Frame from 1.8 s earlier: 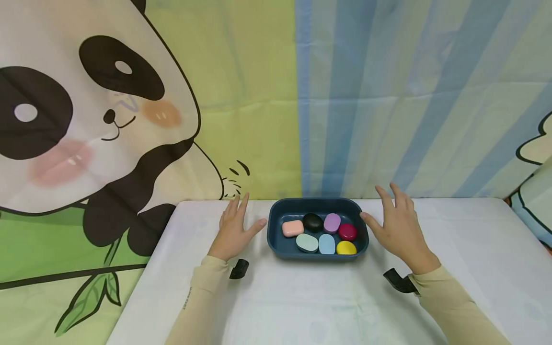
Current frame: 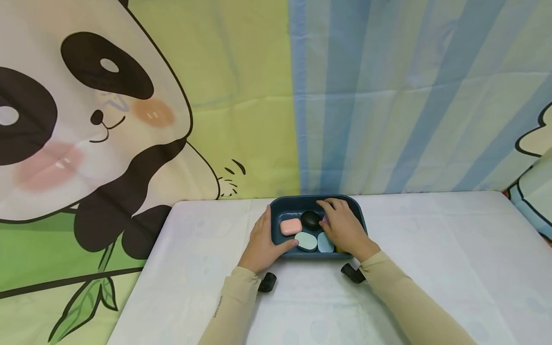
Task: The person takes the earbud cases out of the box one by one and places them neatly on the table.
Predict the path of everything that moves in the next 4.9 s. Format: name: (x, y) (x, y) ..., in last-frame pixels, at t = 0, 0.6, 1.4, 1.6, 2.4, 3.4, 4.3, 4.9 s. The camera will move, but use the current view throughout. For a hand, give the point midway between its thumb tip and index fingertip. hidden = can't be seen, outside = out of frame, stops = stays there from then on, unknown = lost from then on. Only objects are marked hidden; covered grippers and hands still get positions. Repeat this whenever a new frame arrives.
purple earbud case: (326, 220) (326, 221) (326, 222) (327, 219) (345, 209) (375, 206) (376, 215) (374, 218)
right hand: (317, 212) (321, 218) (326, 222) (326, 221) (342, 212) (372, 208) (375, 217) (374, 221)

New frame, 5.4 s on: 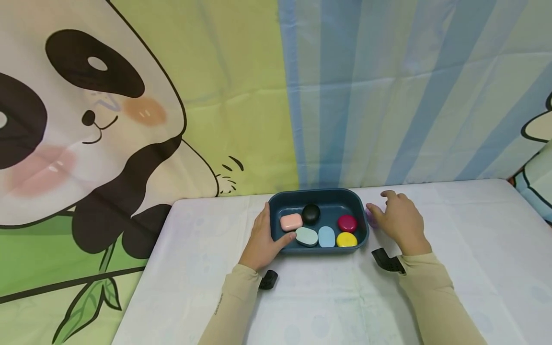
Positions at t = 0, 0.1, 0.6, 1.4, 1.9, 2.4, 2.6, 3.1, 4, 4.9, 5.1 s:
light blue earbud case: (326, 237) (326, 237) (326, 237) (324, 235) (323, 233) (328, 222) (331, 220) (353, 207) (387, 199) (392, 208) (392, 209)
right hand: (374, 202) (370, 202) (342, 211) (321, 236) (321, 241) (325, 224) (329, 219) (350, 205) (384, 197) (392, 207) (392, 209)

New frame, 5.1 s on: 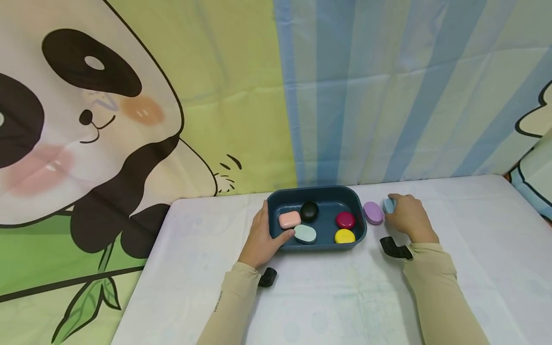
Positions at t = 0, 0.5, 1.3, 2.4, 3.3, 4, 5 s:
right hand: (389, 206) (391, 201) (372, 194) (327, 210) (297, 229) (297, 236) (301, 229)

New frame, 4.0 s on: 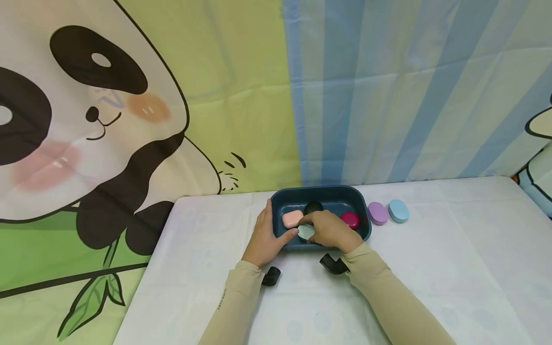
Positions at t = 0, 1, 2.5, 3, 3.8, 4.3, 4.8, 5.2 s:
mint green earbud case: (306, 231) (311, 226) (358, 203) (384, 200) (410, 200) (418, 200) stops
right hand: (301, 236) (305, 229) (354, 203) (381, 198) (407, 197) (417, 198) (419, 202) (419, 202)

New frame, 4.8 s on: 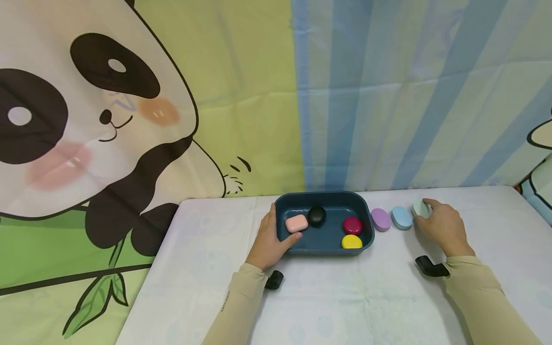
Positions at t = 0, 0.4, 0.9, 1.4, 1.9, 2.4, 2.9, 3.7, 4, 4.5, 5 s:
right hand: (422, 208) (422, 209) (416, 203) (387, 202) (354, 205) (330, 210) (316, 213) (308, 220) (310, 220) (312, 218) (316, 216)

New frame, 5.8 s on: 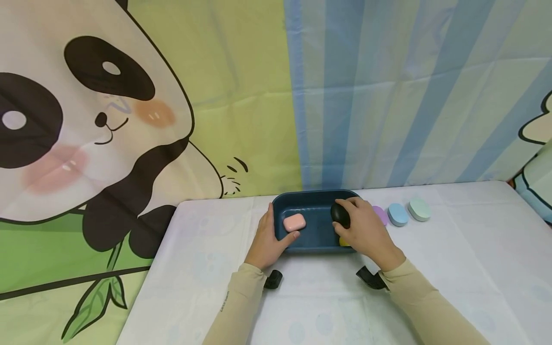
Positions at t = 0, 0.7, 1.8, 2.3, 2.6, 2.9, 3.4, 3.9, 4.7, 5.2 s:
black earbud case: (340, 215) (366, 214) (384, 232) (382, 240) stops
right hand: (334, 213) (361, 213) (380, 231) (378, 240) (378, 242) (378, 243) (377, 238) (361, 226) (320, 219) (305, 220)

